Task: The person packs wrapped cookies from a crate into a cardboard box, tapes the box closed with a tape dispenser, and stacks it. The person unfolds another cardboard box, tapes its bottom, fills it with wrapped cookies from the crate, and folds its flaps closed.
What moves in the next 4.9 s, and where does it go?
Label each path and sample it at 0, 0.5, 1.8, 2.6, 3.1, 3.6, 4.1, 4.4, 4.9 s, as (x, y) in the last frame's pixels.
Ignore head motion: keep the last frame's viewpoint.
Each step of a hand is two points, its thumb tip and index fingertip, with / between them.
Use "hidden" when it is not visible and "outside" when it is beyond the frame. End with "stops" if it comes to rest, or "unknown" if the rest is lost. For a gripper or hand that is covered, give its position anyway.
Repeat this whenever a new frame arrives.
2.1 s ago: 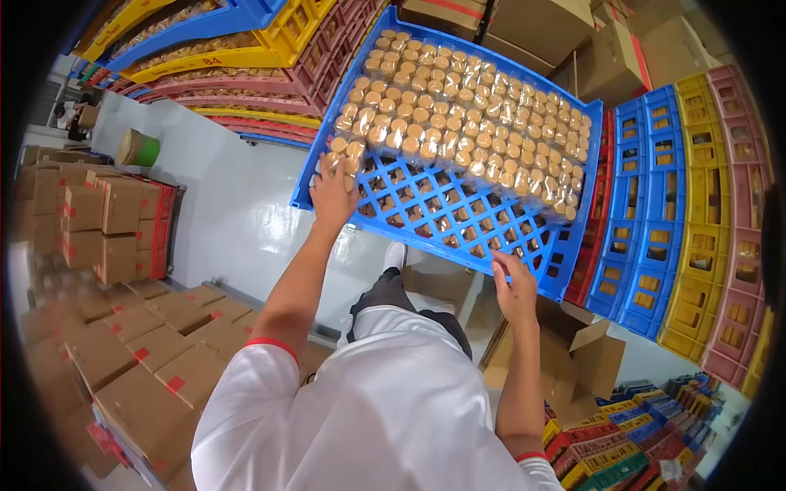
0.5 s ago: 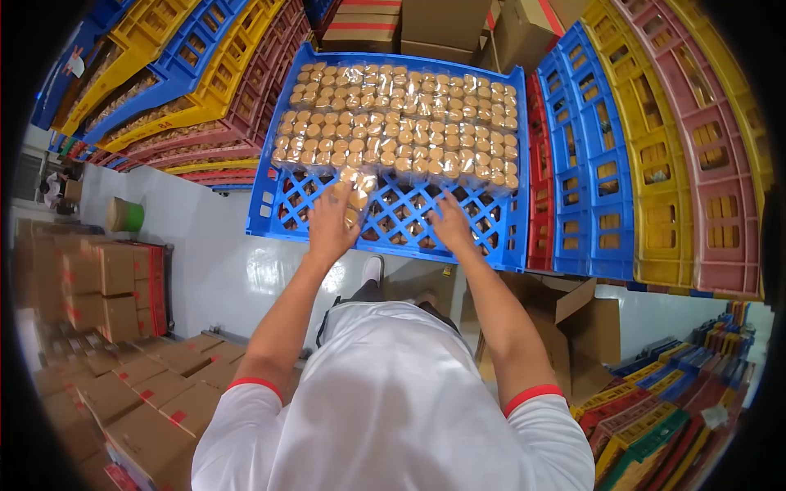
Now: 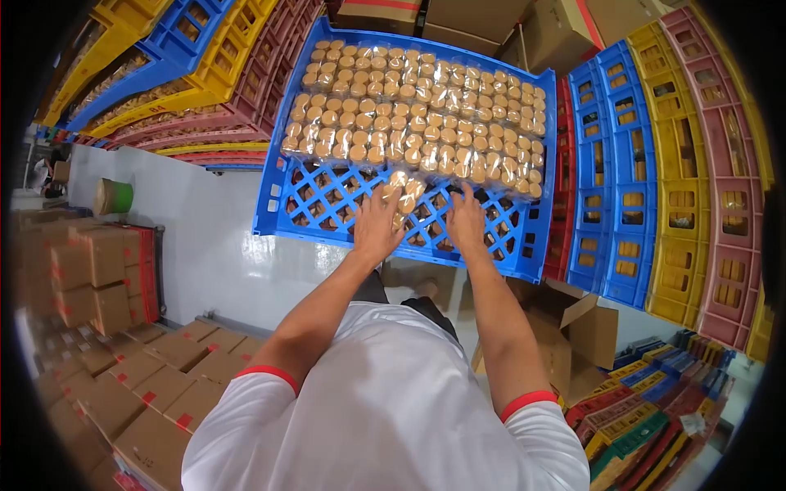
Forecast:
wrapped cookie pack: (403, 196) (372, 195) (376, 193) (388, 208) (389, 207) (536, 256) (600, 348) (574, 331) (544, 314)
wrapped cookie pack: (470, 160) (465, 197) (410, 213) (423, 217) (421, 217) (569, 286) (597, 365) (573, 352) (548, 333)
wrapped cookie pack: (438, 150) (438, 150) (444, 149) (456, 224) (453, 226) (595, 313) (591, 382) (571, 367) (548, 348)
left hand: (400, 230)/(397, 189) (381, 224)/(365, 185) (398, 227)/(374, 185) (395, 211)/(362, 179) (400, 220)/(380, 187) (525, 315)/(548, 267) (604, 367)/(619, 336) (586, 346)/(583, 332) (560, 328)/(555, 322)
right hand: (452, 209)/(455, 194) (448, 233)/(453, 226) (440, 191)/(445, 180) (469, 206)/(486, 201) (453, 210)/(474, 207) (588, 338)/(597, 327) (604, 381)/(597, 378) (585, 364)/(580, 363) (545, 345)/(539, 343)

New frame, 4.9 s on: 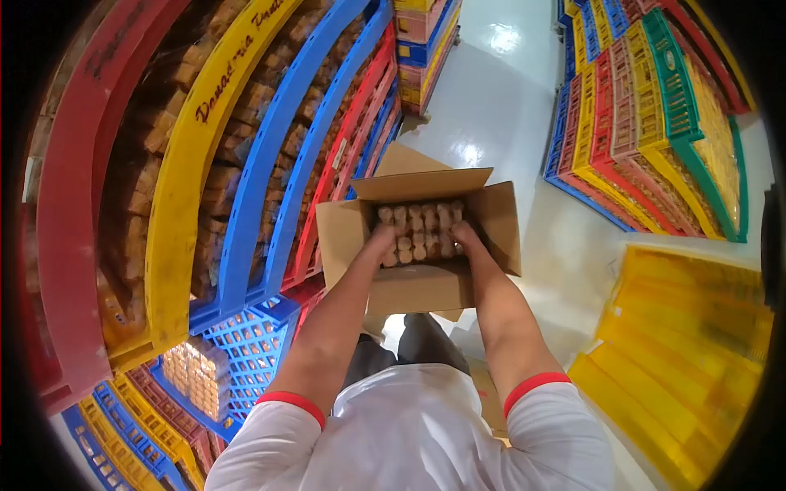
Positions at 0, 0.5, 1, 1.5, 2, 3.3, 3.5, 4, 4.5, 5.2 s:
wrapped cookie pack: (394, 233) (370, 257) hidden hidden hidden hidden hidden hidden hidden hidden
wrapped cookie pack: (422, 232) (395, 255) hidden hidden hidden hidden hidden hidden hidden hidden
wrapped cookie pack: (451, 230) (422, 253) hidden hidden hidden hidden hidden hidden hidden hidden
wrapped cookie pack: (206, 360) (206, 360) (206, 360) (206, 360) (209, 357) (221, 355) (214, 360) (231, 347) (233, 338) (241, 348)
wrapped cookie pack: (206, 378) (206, 378) (206, 378) (206, 378) (206, 378) (224, 370) (222, 376) (224, 374) (227, 363) (231, 369)
wrapped cookie pack: (205, 393) (205, 393) (205, 393) (205, 393) (205, 393) (199, 392) (200, 390) (206, 386) (230, 379) (229, 380)
brown cardboard box: (420, 239) (418, 243) (347, 304) stops
left hand: (400, 233)/(398, 231) (355, 300)/(348, 282) (285, 357)/(283, 347) (242, 409)/(233, 405) (231, 403)/(217, 398) (214, 395)/(201, 397) (213, 393)/(198, 390) (209, 392)/(200, 393) (232, 390)/(225, 377) (233, 389)/(216, 392)
right hand: (447, 230)/(448, 232) (516, 228)/(518, 207) (397, 264)/(386, 235) (221, 383)/(207, 382) (225, 375)/(216, 370) (227, 388)/(207, 375) (219, 389)/(205, 379) (237, 365)/(223, 351) (226, 356)/(227, 337) (236, 362)/(232, 338)

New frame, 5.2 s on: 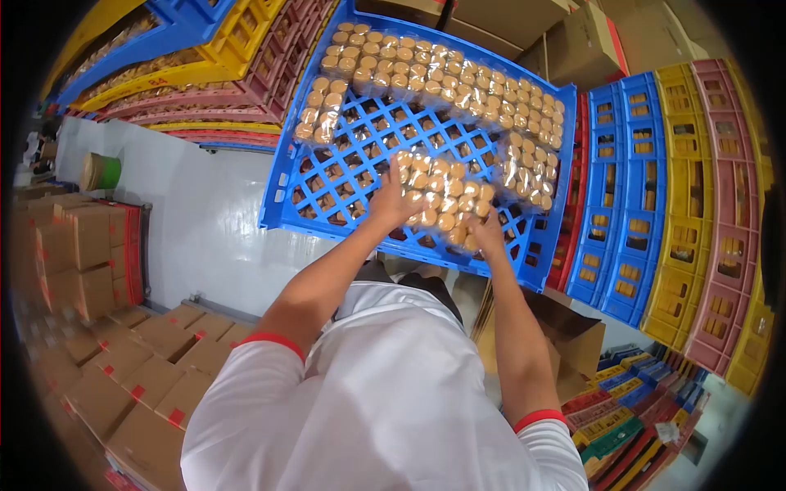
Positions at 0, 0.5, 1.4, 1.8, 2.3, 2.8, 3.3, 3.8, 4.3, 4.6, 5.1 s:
wrapped cookie pack: (473, 215) (465, 227) (515, 241) (614, 395) (557, 371) (551, 363) (552, 357) hidden hidden hidden hidden
wrapped cookie pack: (443, 196) (433, 217) (482, 223) (608, 380) (563, 358) (551, 345) (551, 345) hidden hidden hidden hidden
wrapped cookie pack: (414, 184) (397, 217) (443, 202) (602, 363) (567, 342) (554, 329) (570, 342) hidden hidden hidden hidden
wrapped cookie pack: (517, 167) (517, 167) (517, 167) (517, 167) (517, 167) (517, 167) (517, 167) (517, 167) (517, 167) (518, 166) (494, 206)
left hand: (425, 208)/(388, 157) (436, 201)/(421, 178) (447, 228)/(425, 180) (584, 396)/(623, 372) (577, 350)/(576, 334) (541, 337)/(559, 322) (571, 332)/(576, 323) (545, 322)/(550, 310) (426, 227)/(426, 214) (479, 195)/(471, 173) (498, 204)/(489, 184)
right hand: (466, 214)/(483, 203) (478, 216)/(479, 215) (514, 255)/(528, 242) (602, 407)/(607, 397) (571, 370)/(566, 368) (567, 370)/(569, 366) (569, 380)/(569, 378) (598, 346)/(606, 335) (495, 216)/(505, 200) (499, 211)/(515, 193) (515, 217)/(518, 216)

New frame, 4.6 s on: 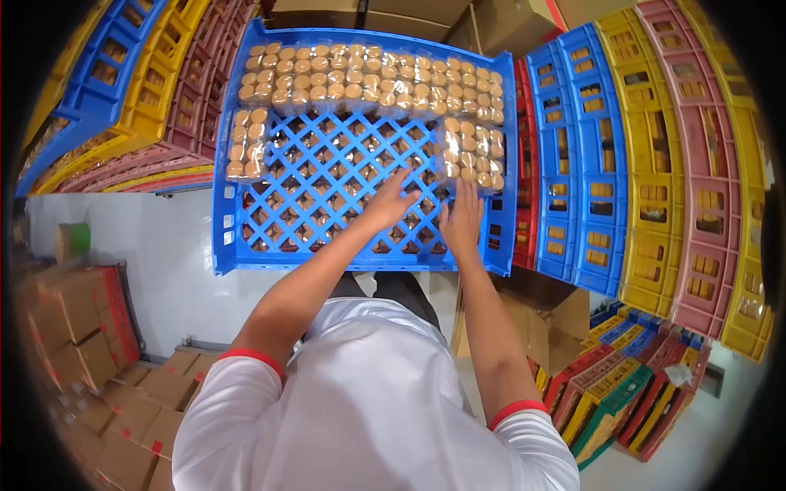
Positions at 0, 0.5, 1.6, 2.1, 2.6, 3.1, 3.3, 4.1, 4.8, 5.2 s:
wrapped cookie pack: (247, 145) (247, 145) (247, 145) (265, 143) (395, 168) (405, 157) (401, 153) (375, 209) (389, 222) (558, 337)
wrapped cookie pack: (459, 151) (442, 197) (435, 160) (444, 164) (444, 169) (440, 168) (437, 169) (412, 224) (430, 228) (579, 352)
wrapped cookie pack: (489, 157) (489, 157) (489, 157) (489, 157) (489, 157) (489, 157) (488, 149) (443, 215) (467, 233) (599, 369)
left hand: (418, 194)/(408, 172) (443, 197)/(432, 176) (313, 139)/(291, 113) (266, 137)/(248, 112) (386, 164)/(381, 152) (430, 180)/(389, 134) (424, 185)/(393, 131) (383, 226)/(361, 182) (397, 251)/(377, 207) (533, 359)/(571, 343)
right hand: (444, 205)/(458, 182) (464, 207)/(468, 204) (435, 178)/(460, 149) (435, 189)/(456, 166) (402, 169)/(413, 156) (450, 177)/(456, 164) (479, 162)/(499, 146) (436, 223)/(461, 195) (471, 228)/(480, 217) (578, 385)/(590, 369)

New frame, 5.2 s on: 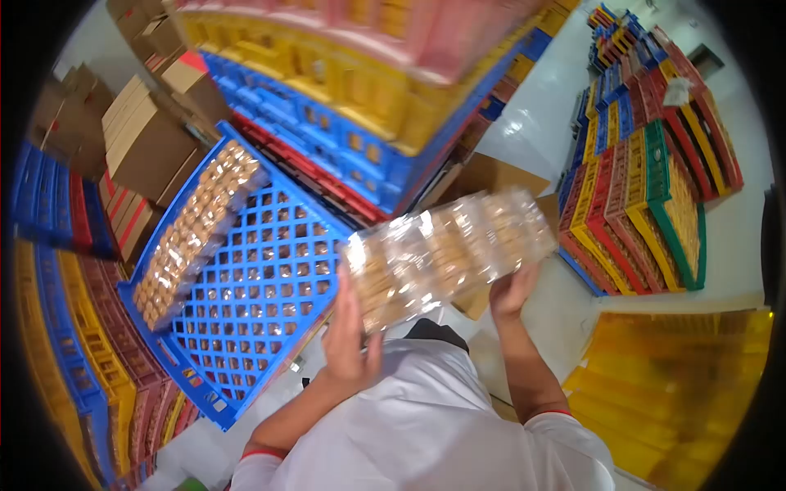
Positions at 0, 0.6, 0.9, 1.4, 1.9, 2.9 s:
wrapped cookie pack: (383, 276) (480, 208) (503, 195) hidden hidden hidden
wrapped cookie pack: (451, 252) (500, 217) (497, 207) (497, 207) (497, 207) hidden
wrapped cookie pack: (516, 230) (528, 223) (544, 211) hidden hidden hidden
brown cardboard box: (497, 203) (497, 203) (527, 199) (505, 205) (505, 212) (511, 213)
left hand: (375, 324)/(352, 287) (491, 203)/(482, 188) (485, 198)/(483, 164) (511, 246)/(499, 214) (522, 225)/(513, 197) (508, 208)/(477, 186)
right hand: (520, 269)/(523, 233) (527, 210)/(527, 211) (565, 203)/(579, 193) (516, 215)/(521, 204) (535, 198)/(527, 198) (531, 234)/(529, 210)

